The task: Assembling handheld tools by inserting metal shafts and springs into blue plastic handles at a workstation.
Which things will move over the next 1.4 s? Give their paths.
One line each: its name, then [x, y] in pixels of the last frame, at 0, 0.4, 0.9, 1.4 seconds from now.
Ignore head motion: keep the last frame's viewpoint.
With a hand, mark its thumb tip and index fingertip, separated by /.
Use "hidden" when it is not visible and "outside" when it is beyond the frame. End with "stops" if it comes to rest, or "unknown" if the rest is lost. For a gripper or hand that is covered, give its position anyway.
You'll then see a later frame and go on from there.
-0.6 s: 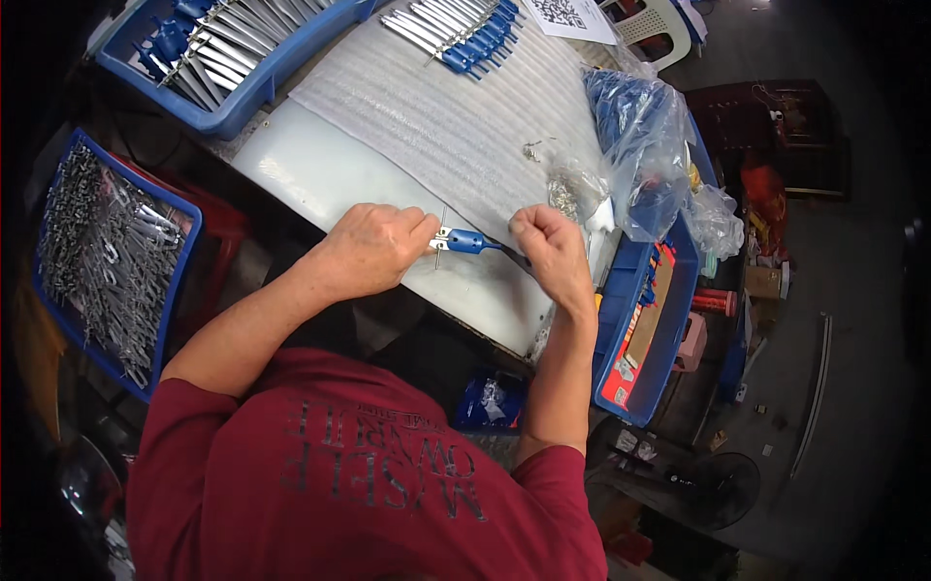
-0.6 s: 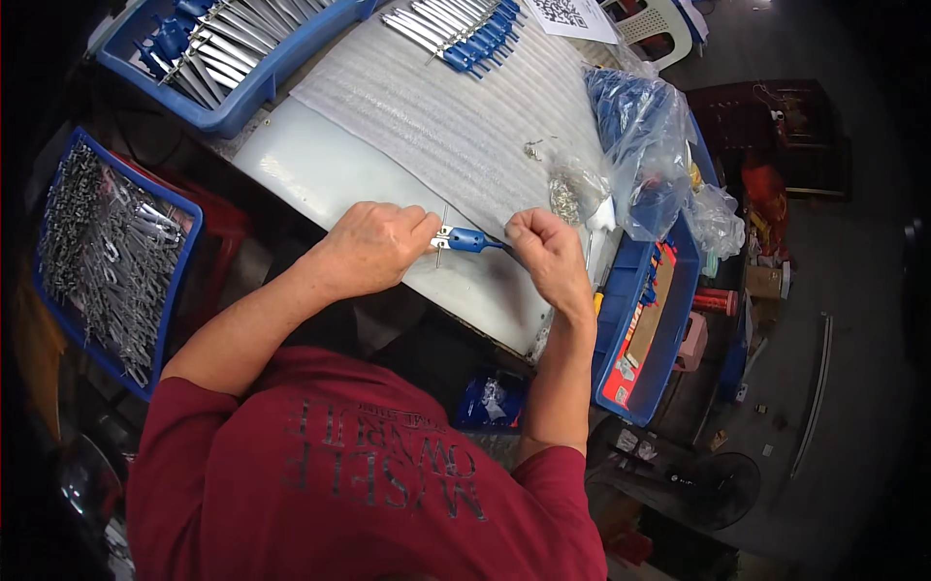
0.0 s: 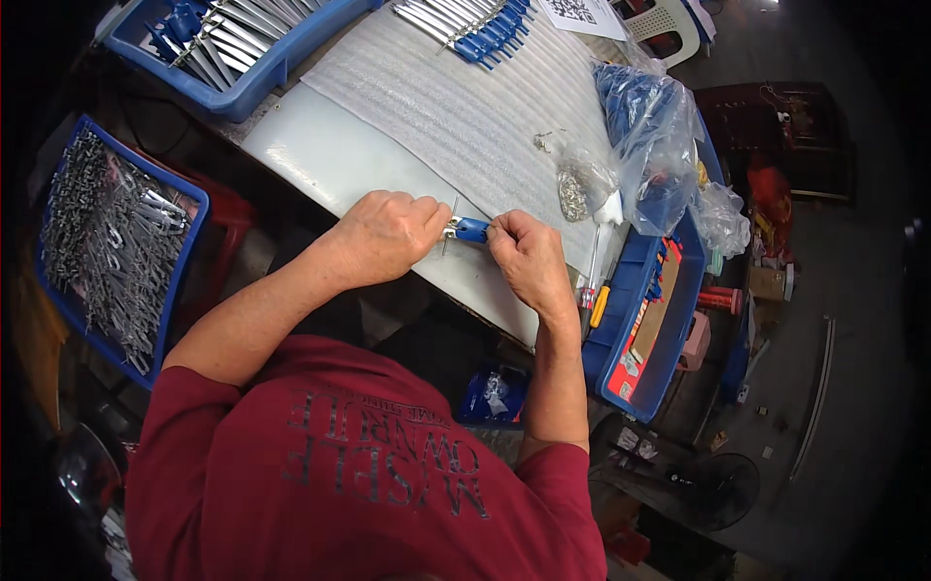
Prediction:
right hand: [493, 229]/[497, 236] [492, 230]/[495, 235] [520, 206]/[521, 212] [552, 154]/[553, 152]

